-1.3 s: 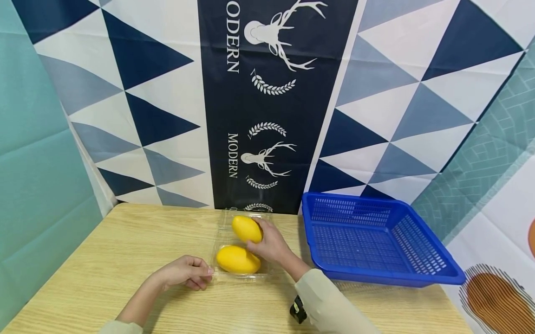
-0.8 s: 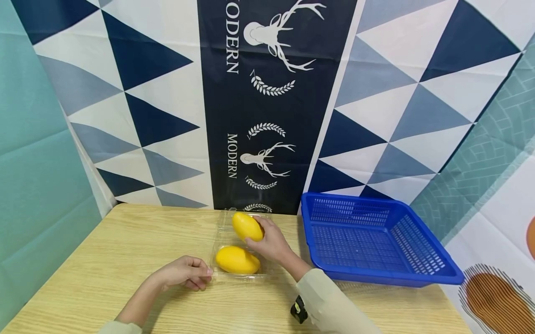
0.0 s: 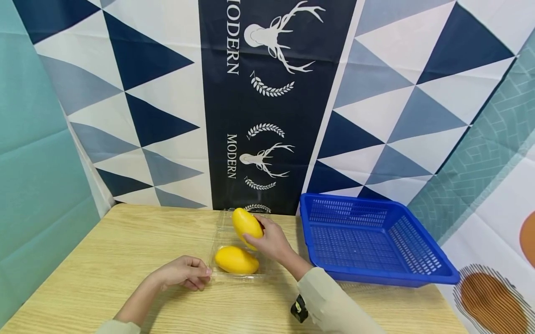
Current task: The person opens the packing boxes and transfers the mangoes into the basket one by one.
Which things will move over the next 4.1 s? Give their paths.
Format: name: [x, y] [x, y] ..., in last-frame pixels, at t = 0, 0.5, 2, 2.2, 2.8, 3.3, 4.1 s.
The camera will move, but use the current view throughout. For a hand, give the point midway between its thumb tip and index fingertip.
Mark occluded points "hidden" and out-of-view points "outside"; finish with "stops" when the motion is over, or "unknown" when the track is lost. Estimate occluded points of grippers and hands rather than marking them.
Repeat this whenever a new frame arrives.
yellow mango: [247, 226] [249, 225] [263, 215] [264, 215] [272, 212] [279, 209] [289, 209]
right hand: [256, 225] [257, 222] [274, 211] [275, 210] [283, 207] [290, 205] [300, 205]

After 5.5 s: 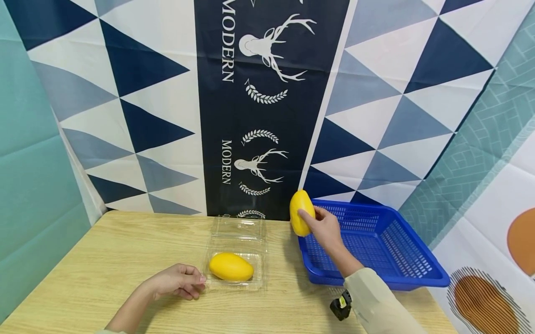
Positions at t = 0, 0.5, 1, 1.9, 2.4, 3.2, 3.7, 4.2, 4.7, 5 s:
yellow mango: [302, 213] [306, 215] [310, 217] [317, 223] [320, 226] [323, 228] [324, 231] [323, 236] [323, 240] [323, 243]
right hand: [313, 208] [317, 210] [322, 212] [328, 218] [331, 222] [334, 226] [336, 230] [334, 234] [334, 238] [334, 242]

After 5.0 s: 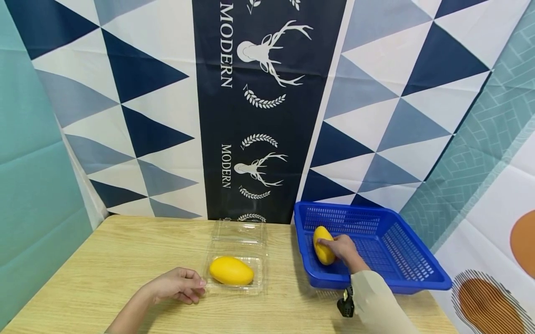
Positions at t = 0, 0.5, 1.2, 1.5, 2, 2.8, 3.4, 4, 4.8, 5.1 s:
yellow mango: [324, 246] [323, 248] [326, 247] [327, 246] [328, 247] [330, 247] [334, 248] stops
right hand: [334, 245] [336, 246] [339, 245] [344, 245] [345, 244] [345, 245] [345, 245] [347, 240] [348, 233] [349, 230]

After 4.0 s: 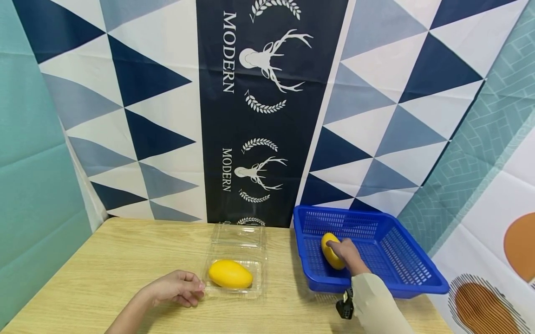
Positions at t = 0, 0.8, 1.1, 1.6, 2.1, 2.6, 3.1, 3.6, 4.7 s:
right hand: [346, 243] [347, 237] [348, 233] [345, 230] [341, 228] [339, 226] [333, 224] [327, 223] [311, 221]

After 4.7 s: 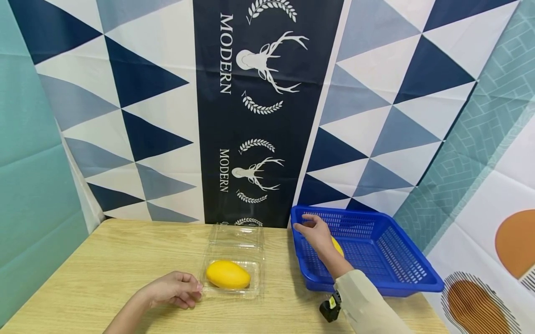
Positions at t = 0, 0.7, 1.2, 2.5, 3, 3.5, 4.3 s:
right hand: [308, 221] [299, 222] [292, 222] [277, 231] [271, 236] [266, 239] [257, 246]

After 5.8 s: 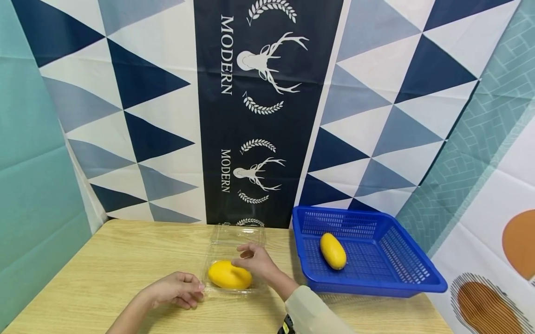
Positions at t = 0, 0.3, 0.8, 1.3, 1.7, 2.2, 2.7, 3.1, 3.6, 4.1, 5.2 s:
yellow mango: [230, 275] [230, 275] [230, 275] [230, 275] [228, 275] [227, 275] [227, 273] [228, 270] [232, 264] [234, 254] [251, 240]
right hand: [243, 258] [239, 262] [236, 266] [235, 268] [234, 272] [231, 274] [232, 271] [233, 267] [236, 260] [240, 251] [256, 236]

